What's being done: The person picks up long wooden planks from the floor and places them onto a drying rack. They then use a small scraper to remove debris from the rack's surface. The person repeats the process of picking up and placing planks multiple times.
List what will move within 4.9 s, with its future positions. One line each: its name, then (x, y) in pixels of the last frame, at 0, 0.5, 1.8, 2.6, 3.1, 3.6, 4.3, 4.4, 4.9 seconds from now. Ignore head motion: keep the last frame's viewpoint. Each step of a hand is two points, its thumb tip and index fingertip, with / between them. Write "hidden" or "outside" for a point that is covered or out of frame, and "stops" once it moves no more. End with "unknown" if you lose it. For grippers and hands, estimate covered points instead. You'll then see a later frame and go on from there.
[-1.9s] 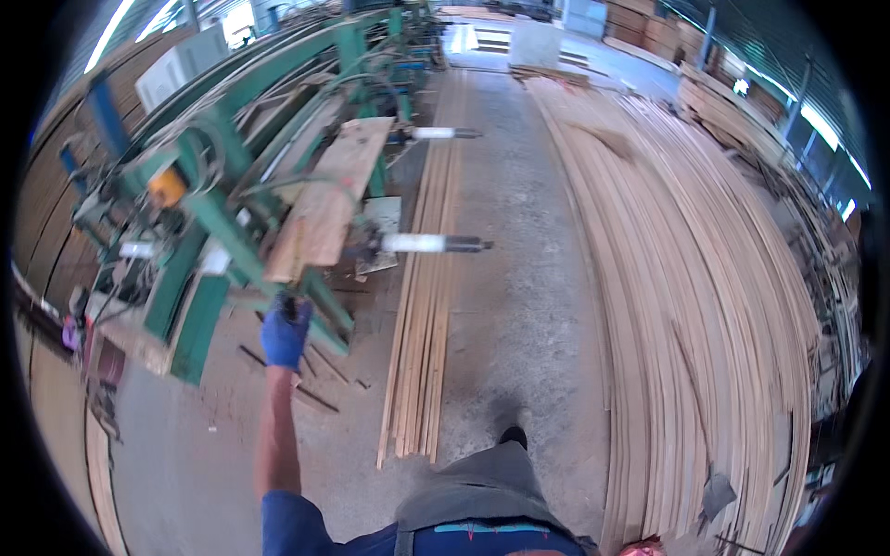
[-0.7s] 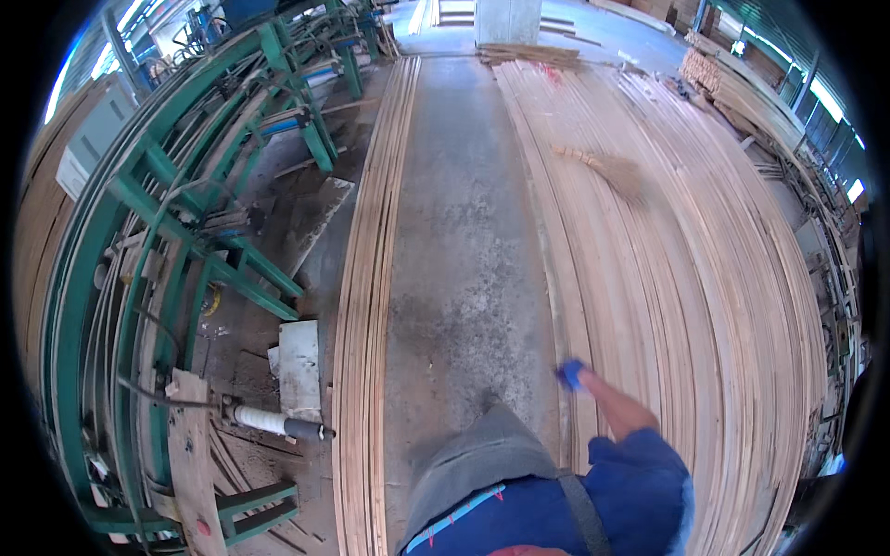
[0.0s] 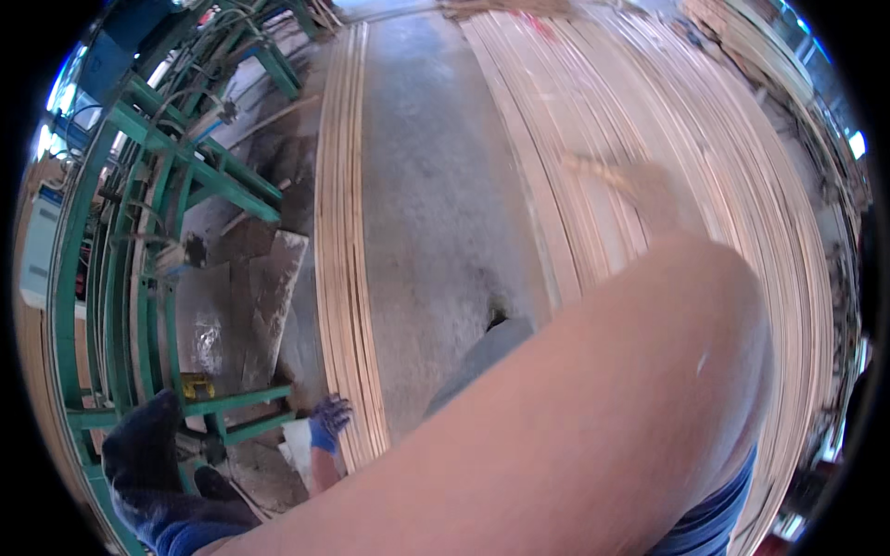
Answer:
left hand: (316, 387)/(326, 385) (369, 264)/(377, 267) outside outside outside outside outside outside outside
right hand: (295, 434)/(289, 410) (359, 68)/(363, 69) (449, 24)/(450, 27) outside outside outside outside outside outside

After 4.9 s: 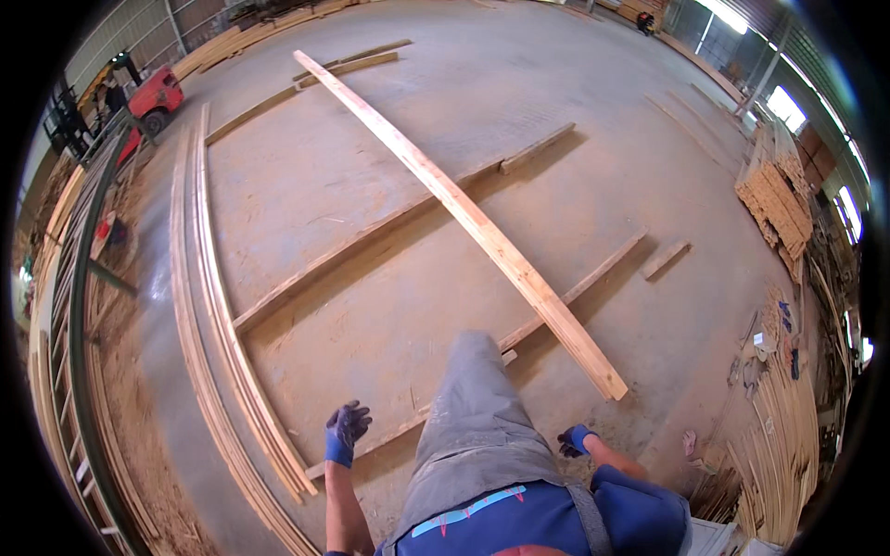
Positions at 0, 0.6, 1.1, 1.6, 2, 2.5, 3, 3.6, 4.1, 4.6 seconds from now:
bundle of long wooden planks: (417, 164) (417, 164) (417, 164) (417, 164) (417, 164) (402, 158) (421, 151) (427, 146) (419, 138) (393, 144)
left hand: (345, 411)/(357, 408) (371, 327)/(381, 337) (358, 191)/(367, 199) (383, 157)/(392, 162) (399, 116)/(407, 122) (399, 125)/(405, 125) (383, 129)/(388, 137) (379, 121)/(389, 127) (388, 115)/(394, 123) (339, 117)/(347, 125)
right hand: (556, 436)/(556, 443) (511, 222)/(511, 230) (497, 166)/(499, 173) (503, 125)/(506, 130) (478, 84)/(479, 87) (413, 67)/(417, 70) (375, 90)/(382, 99) (373, 99)/(375, 107) (359, 86)/(359, 94) (319, 87)/(317, 95)

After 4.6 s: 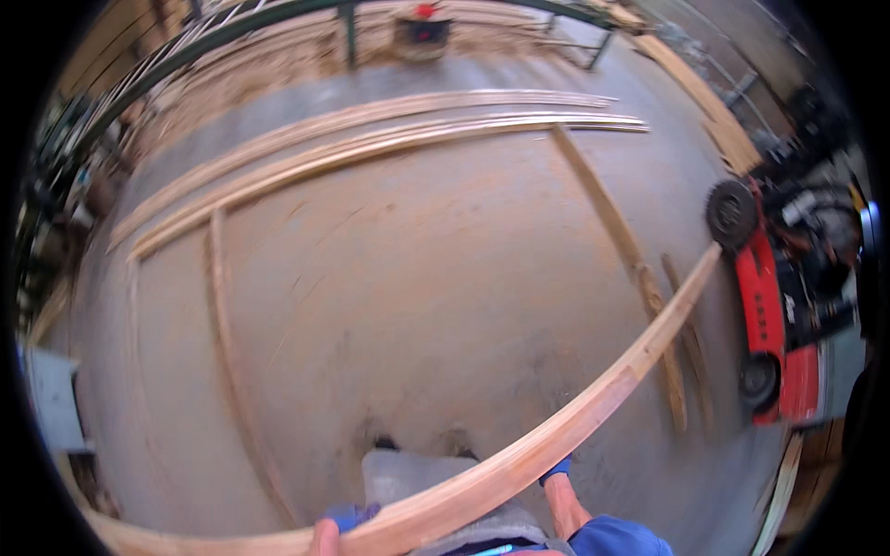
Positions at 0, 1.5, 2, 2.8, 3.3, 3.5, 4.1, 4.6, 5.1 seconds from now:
bundle of long wooden planks: (466, 498) (276, 246) (297, 146) (304, 72) (308, 53) (301, 50) (304, 32) (300, 35) (295, 32)
left hand: (375, 507)/(367, 510) (177, 164)/(174, 184) (195, 105)/(189, 117) (230, 37)/(224, 45) (242, 18)/(237, 24) (242, 14)/(237, 20) outside/(240, 4) (246, 2)/(243, 6) outside
right hand: (569, 429)/(554, 421) (309, 95)/(305, 101) (307, 42)/(301, 45) outside/(309, 2) outside outside outside outside outside

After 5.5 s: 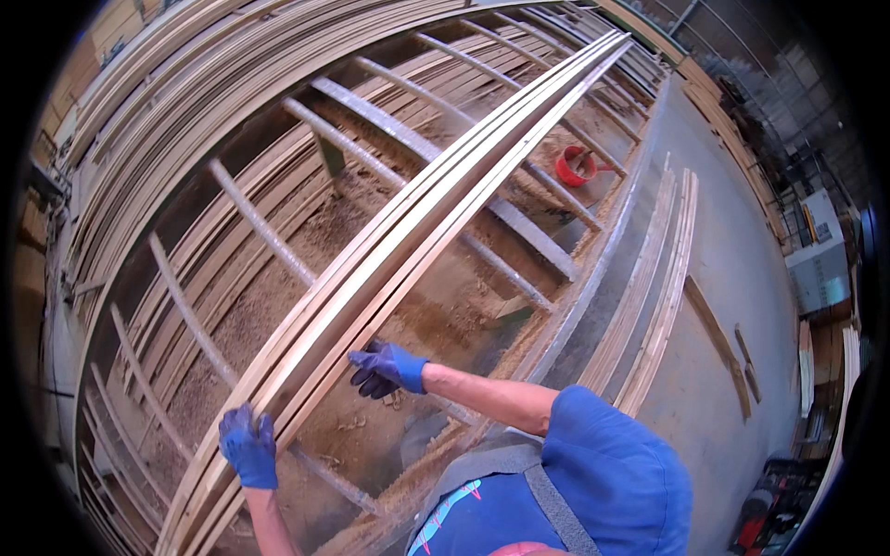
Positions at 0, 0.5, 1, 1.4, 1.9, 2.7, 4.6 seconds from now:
bundle of long wooden planks: (341, 317) (269, 400) (251, 441) (255, 410) (237, 390) (256, 425) (262, 446)
left hand: (263, 421)/(247, 408) (246, 444)/(241, 446) (268, 467)/(236, 464) (232, 472)/(245, 461) (204, 449)/(217, 442) (231, 474)/(248, 466) (230, 481)/(248, 471)
right hand: (350, 352)/(352, 359) (364, 344)/(365, 357) (364, 345)/(366, 350) (292, 288)/(308, 280) (278, 282)/(304, 269) (297, 324)/(307, 312) (257, 259)/(229, 233)

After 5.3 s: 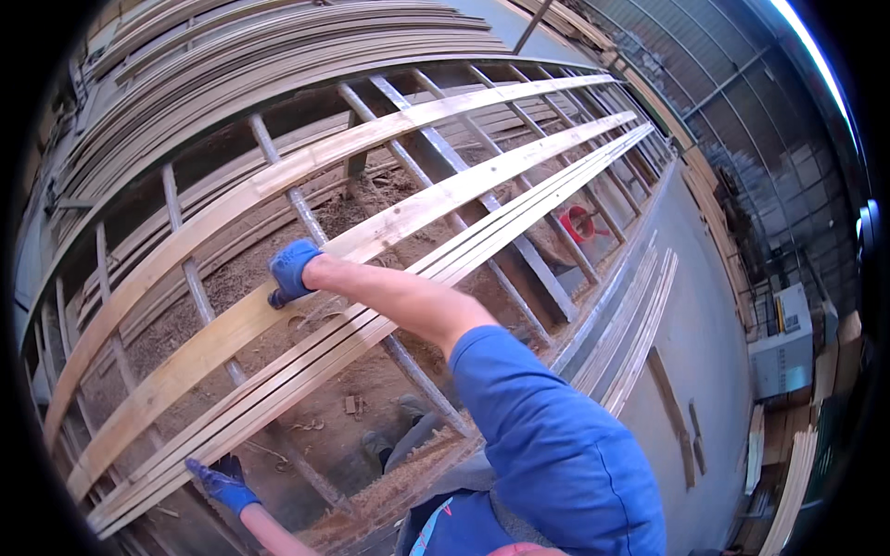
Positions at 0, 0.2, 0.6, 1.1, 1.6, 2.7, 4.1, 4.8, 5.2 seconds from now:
bundle of long wooden planks: (327, 354) (320, 361) (261, 404) (240, 412) (184, 444) outside hidden hidden hidden
long wooden plank: (250, 195) (250, 195) (250, 195) (176, 246) (147, 301) hidden hidden hidden hidden
long knotty wooden plank: (313, 271) (320, 272) (259, 373) hidden hidden hidden hidden hidden hidden
left hand: (186, 459)/(199, 450) (183, 459)/(196, 450) (185, 457)/(197, 445) (199, 456)/(207, 449) (195, 449)/(206, 443) outside/(252, 555) outside unknown
right hand: (278, 306)/(289, 282) (285, 315)/(296, 287) (288, 347)/(311, 339) (265, 229)/(253, 194) (219, 264)/(205, 224) (227, 464)/(206, 453) outside outside outside

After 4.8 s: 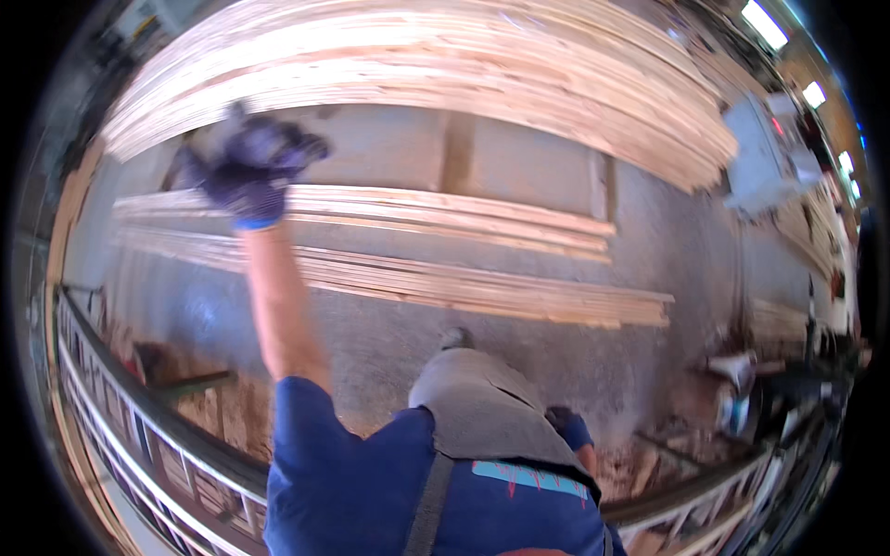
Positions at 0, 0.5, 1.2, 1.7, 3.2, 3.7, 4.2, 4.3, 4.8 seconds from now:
bundle of long wooden planks: (695, 537) (695, 537) (695, 537) (695, 537) outside outside outside outside outside
left hand: (186, 152)/(260, 123) (350, 222)/(377, 206) (464, 265)/(476, 274) (563, 284)/(567, 301) outside (677, 541)/(664, 541) (727, 501)/(717, 508) (735, 492)/(727, 498) (724, 517)/(714, 518)
right hand: (547, 421)/(551, 412) (547, 398)/(550, 391) (550, 417)/(548, 414) (616, 447)/(614, 443) outside outside outside outside outside

